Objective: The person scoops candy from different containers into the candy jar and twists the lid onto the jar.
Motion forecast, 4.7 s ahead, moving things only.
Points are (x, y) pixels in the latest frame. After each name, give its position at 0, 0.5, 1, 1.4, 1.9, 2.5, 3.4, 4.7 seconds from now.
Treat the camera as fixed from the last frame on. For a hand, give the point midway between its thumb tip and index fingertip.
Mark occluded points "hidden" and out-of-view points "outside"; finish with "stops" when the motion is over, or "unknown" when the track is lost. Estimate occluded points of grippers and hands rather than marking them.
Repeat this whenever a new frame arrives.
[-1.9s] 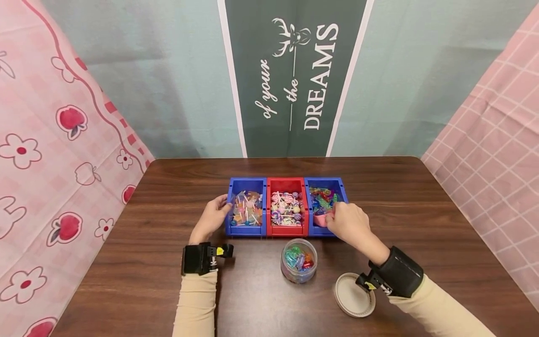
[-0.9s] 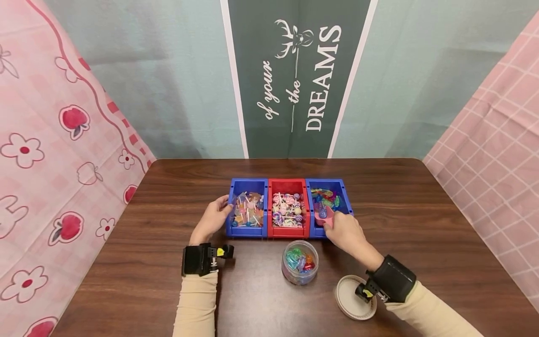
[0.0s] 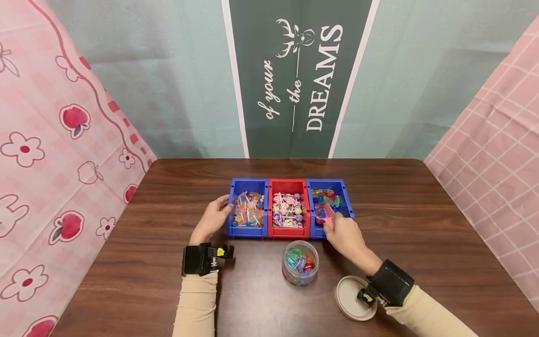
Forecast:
pink plastic scoop: (327, 214) (328, 215) (329, 215) (331, 213) (333, 213) (334, 213) (339, 216) (328, 252)
right hand: (336, 228) (339, 229) (342, 230) (345, 229) (346, 228) (348, 228) (359, 234) (354, 267)

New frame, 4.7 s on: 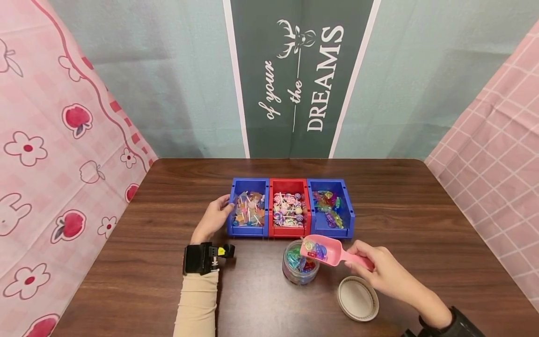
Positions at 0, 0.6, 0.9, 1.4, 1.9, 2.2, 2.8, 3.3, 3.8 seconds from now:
pink plastic scoop: (328, 252) (328, 253) (329, 252) (327, 251) (327, 251) (327, 253) (327, 256) (336, 242) (341, 225)
right hand: (355, 266) (355, 264) (355, 261) (348, 256) (349, 256) (350, 260) (353, 265) (363, 249) (363, 228)

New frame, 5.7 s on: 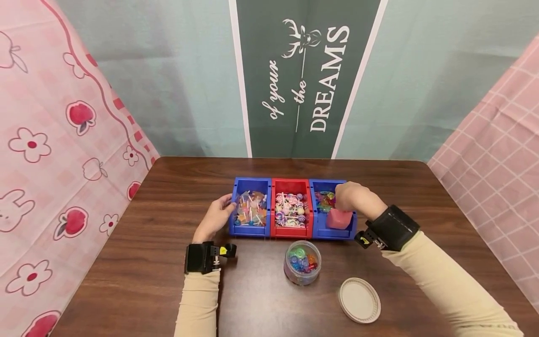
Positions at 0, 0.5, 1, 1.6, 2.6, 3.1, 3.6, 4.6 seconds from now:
right hand: (349, 208) (346, 210) (346, 217) (345, 222) (350, 230) (351, 234) stops

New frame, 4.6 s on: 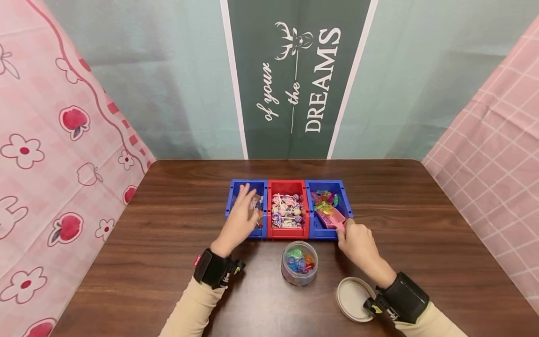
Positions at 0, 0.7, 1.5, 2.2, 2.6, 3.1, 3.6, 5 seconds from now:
pink plastic scoop: (332, 218) (332, 217) (332, 216) (332, 214) (334, 210) (338, 210) (336, 223) (329, 246)
left hand: (260, 201) (303, 248) (306, 264) stops
right hand: (350, 234) (351, 230) (349, 228) (351, 229) (355, 226) (363, 223) (361, 231) (353, 249)

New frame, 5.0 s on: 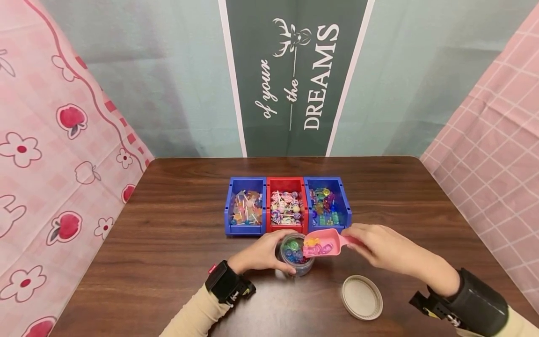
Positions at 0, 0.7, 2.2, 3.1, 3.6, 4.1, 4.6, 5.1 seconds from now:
pink plastic scoop: (328, 242) (325, 241) (333, 235) (336, 218) (336, 218) (333, 216) stops
left hand: (304, 255) (304, 255) (290, 244) (237, 197) (233, 199) stops
right hand: (352, 245) (348, 242) (357, 239) (357, 222) (358, 223) (353, 218) (348, 218) (350, 221)

